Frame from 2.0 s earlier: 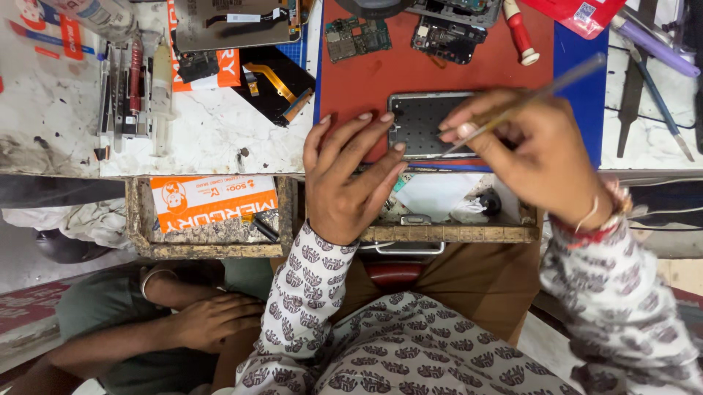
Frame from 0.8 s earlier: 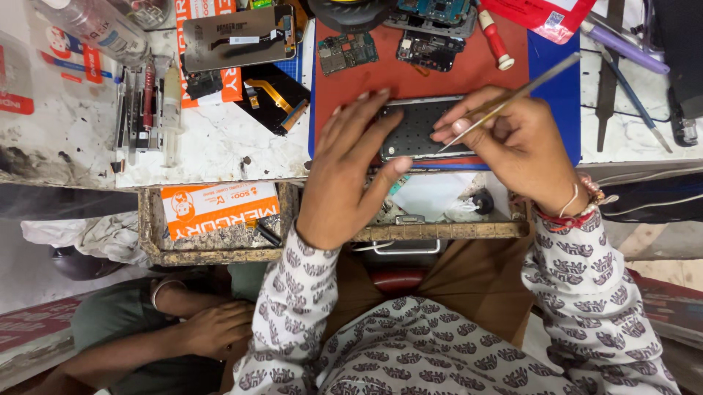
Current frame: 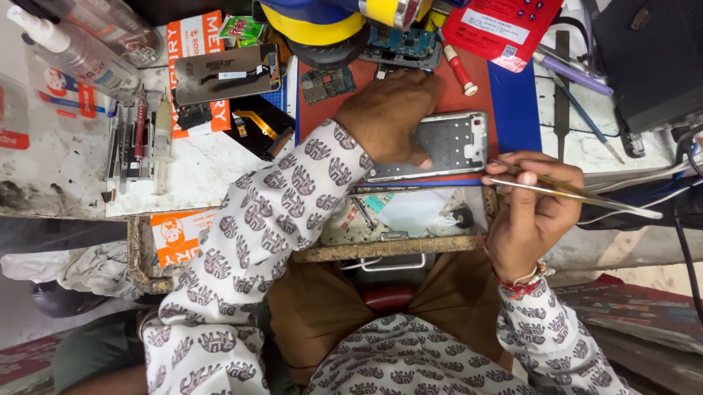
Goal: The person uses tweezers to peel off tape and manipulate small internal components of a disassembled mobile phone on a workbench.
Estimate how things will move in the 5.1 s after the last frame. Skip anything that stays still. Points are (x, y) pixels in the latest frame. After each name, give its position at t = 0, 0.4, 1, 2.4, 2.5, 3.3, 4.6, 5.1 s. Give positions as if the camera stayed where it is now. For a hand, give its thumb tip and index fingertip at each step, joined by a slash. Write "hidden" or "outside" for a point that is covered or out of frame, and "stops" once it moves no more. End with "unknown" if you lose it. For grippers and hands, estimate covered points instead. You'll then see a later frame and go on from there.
silver and black phone frame: (426, 146) (457, 144) (429, 121) (390, 139) stops
metal tweezers: (573, 194) (580, 211) (506, 219) (457, 153) (455, 157) (597, 175) (500, 187) (497, 188)
left hand: (423, 161)/(434, 96) (445, 145)/(454, 116) (400, 141)/(390, 127) (315, 183)/(301, 157) (314, 174)/(312, 164) (404, 189)/(397, 162) (422, 199)/(413, 150) (424, 201)/(411, 152)
right hand: (526, 172)/(530, 170) (535, 184)/(542, 183) (472, 188)/(478, 181) (415, 186)/(434, 104) (414, 187)/(436, 105) (596, 137)/(560, 151) (468, 168)/(470, 156) (466, 164)/(472, 158)

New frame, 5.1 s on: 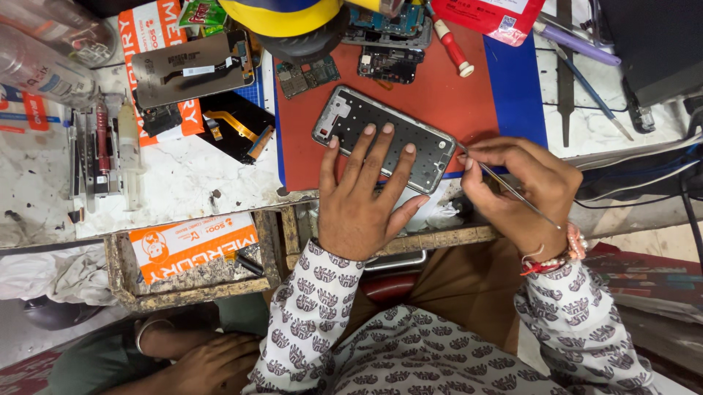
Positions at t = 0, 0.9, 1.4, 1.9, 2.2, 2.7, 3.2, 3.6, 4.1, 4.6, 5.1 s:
metal tweezers: (509, 187) (504, 183) (507, 190) (507, 192) (505, 196) (503, 192) (506, 186) (510, 180) (511, 179) (505, 183) (485, 169)
right hand: (472, 160)/(479, 154) (463, 153)/(467, 146) (471, 169)/(471, 159) (476, 170)/(476, 160) (472, 170)/(473, 163) (478, 171)/(469, 160) (475, 165)/(473, 156) (467, 158)/(467, 150) (468, 159)/(472, 150) (470, 162)/(467, 152) (449, 150)/(446, 142)

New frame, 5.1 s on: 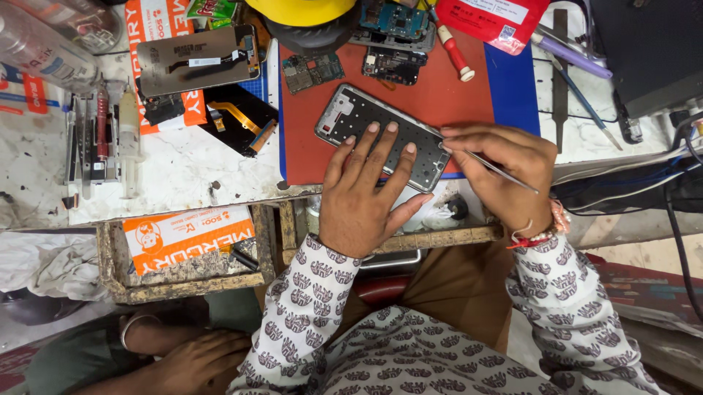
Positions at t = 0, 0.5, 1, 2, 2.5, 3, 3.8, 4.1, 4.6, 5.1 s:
silver and black phone frame: (383, 137) (383, 139) (383, 138) (403, 141) (404, 141) (399, 141) stops
metal tweezers: (489, 166) (501, 172) (492, 162) (544, 195) (521, 230) (497, 136) (501, 129) (504, 130) (499, 146) (503, 143)
left hand: (427, 198)/(410, 150) (427, 198)/(408, 149) (429, 200)/(409, 150) (442, 187)/(431, 147) (434, 221)/(425, 218) (407, 183)/(394, 141) (401, 178)/(393, 143) stops
right hand: (454, 147)/(452, 139) (461, 153)/(460, 144) (448, 143)/(448, 133) (512, 169)/(511, 160) (473, 225)/(464, 217) (458, 133)/(456, 122) (453, 126)/(454, 120) (458, 127)/(460, 121) (456, 133)/(455, 129) (459, 131)/(457, 126)

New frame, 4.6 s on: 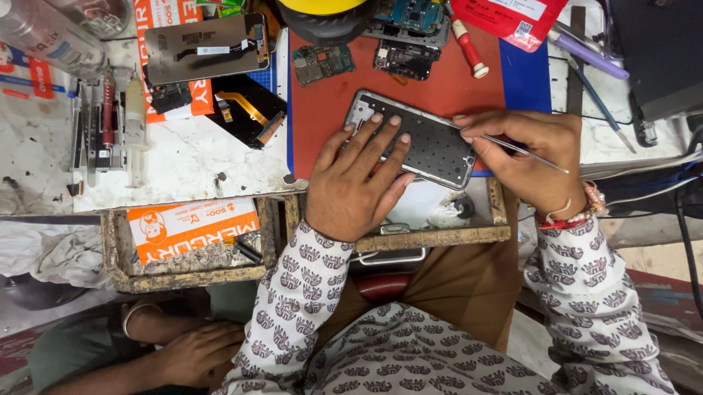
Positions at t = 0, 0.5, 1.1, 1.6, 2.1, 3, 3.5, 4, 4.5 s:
metal tweezers: (513, 148) (517, 145) (490, 137) (478, 135) (516, 148) (521, 119) (542, 142) (565, 167) (490, 128)
right hand: (469, 133)/(468, 129) (472, 131)/(471, 127) (452, 127)/(452, 120) (440, 126)/(438, 117) (470, 129)/(473, 129) (473, 108)/(474, 104) (433, 137)/(437, 125) (528, 103)/(526, 124) (458, 125)/(448, 110)

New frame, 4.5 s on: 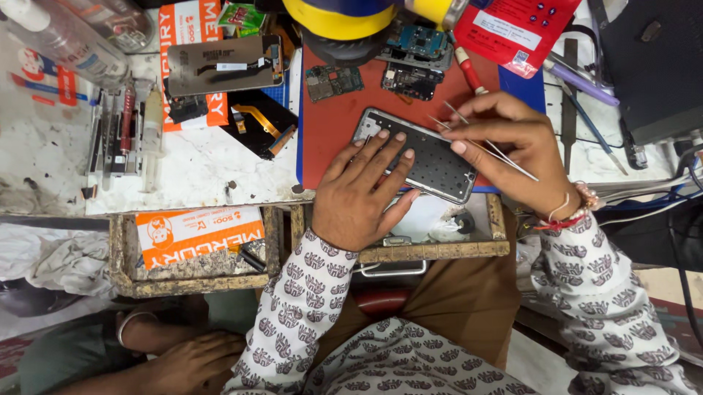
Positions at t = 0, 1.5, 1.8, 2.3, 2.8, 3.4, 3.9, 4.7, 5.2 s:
metal tweezers: (489, 147) (502, 140) (509, 145) (505, 146) (490, 146) (498, 150) (492, 140) (489, 140) (457, 136)
right hand: (459, 144)/(449, 129) (461, 138)/(462, 121) (465, 135)/(467, 131) (463, 135)/(465, 131) (452, 138)/(451, 130) (457, 139)/(456, 130) (449, 134)/(450, 127) (447, 133)/(446, 123) (423, 133)/(421, 117)

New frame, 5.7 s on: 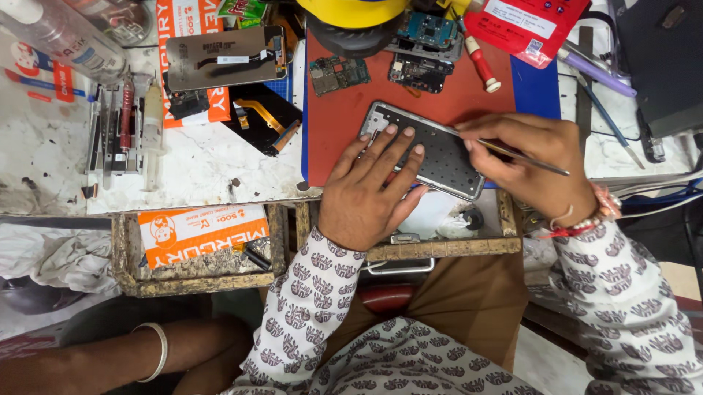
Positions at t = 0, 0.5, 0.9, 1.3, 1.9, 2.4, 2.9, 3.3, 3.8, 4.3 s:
metal tweezers: (513, 155) (462, 129) (468, 128) (512, 152) (435, 112) (438, 107) (507, 142) (430, 111) (514, 149) (433, 110)
right hand: (469, 144)/(466, 129) (428, 129)/(420, 111) (428, 127)/(423, 109) (471, 141)/(466, 128) (400, 111)/(395, 95) (400, 108)/(399, 99) (459, 133)/(453, 120) (398, 115)/(391, 98) (470, 141)/(462, 126) (402, 114)/(393, 100)

